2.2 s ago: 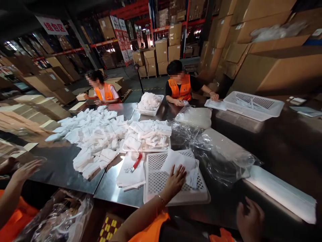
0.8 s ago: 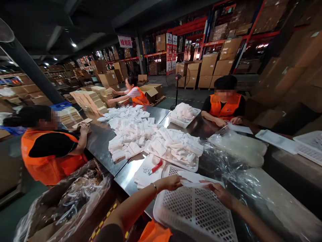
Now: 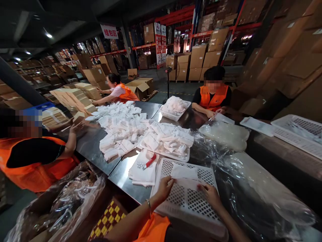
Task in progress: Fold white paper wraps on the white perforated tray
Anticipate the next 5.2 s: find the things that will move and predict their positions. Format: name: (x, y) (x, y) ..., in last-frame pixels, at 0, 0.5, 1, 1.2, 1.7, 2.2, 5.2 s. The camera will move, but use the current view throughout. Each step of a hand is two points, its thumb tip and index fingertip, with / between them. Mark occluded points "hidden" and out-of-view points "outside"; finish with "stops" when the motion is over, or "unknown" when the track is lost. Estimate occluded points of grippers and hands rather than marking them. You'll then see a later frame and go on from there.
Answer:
left hand: (174, 179)/(177, 185) (171, 172)/(173, 178) (171, 174)/(173, 178) (171, 173)/(172, 178) (170, 174)/(171, 177) (178, 173)/(181, 164) (180, 182)/(186, 173)
right hand: (198, 182)/(197, 189) (198, 181)/(196, 185) (197, 180)/(199, 188) (197, 180)/(198, 186) (195, 178)/(198, 185) (193, 174)/(189, 165) unknown

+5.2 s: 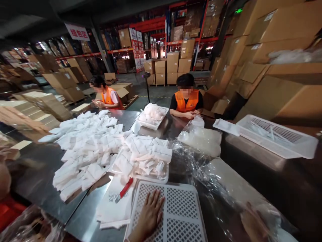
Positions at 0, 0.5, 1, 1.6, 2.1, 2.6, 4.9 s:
white paper wrap: hidden hidden (120, 204) (120, 203) (135, 197) (155, 208) (171, 202)
clear plastic glove: hidden hidden (189, 202) (187, 204) (182, 196) (185, 198) hidden
left hand: (159, 209)/(165, 197) (125, 199)/(129, 187) (115, 219)/(121, 215) (111, 205)/(113, 208) (140, 210)/(143, 210) (155, 237)/(157, 224) (169, 228)/(169, 207)

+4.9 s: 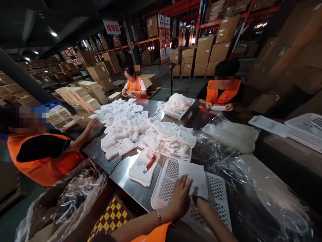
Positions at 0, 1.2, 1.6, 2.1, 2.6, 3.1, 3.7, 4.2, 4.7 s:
white paper wrap: (193, 179) (190, 181) (189, 184) (188, 186) (187, 184) (188, 179) (189, 178) (188, 176) (197, 177)
left hand: (191, 196)/(192, 181) (180, 191)/(180, 197) (175, 193)/(177, 196) (186, 187)/(190, 190) (178, 189)/(187, 189) (177, 192)/(183, 190) (176, 173)/(178, 177) (171, 168)/(173, 171) (191, 179)/(194, 171)

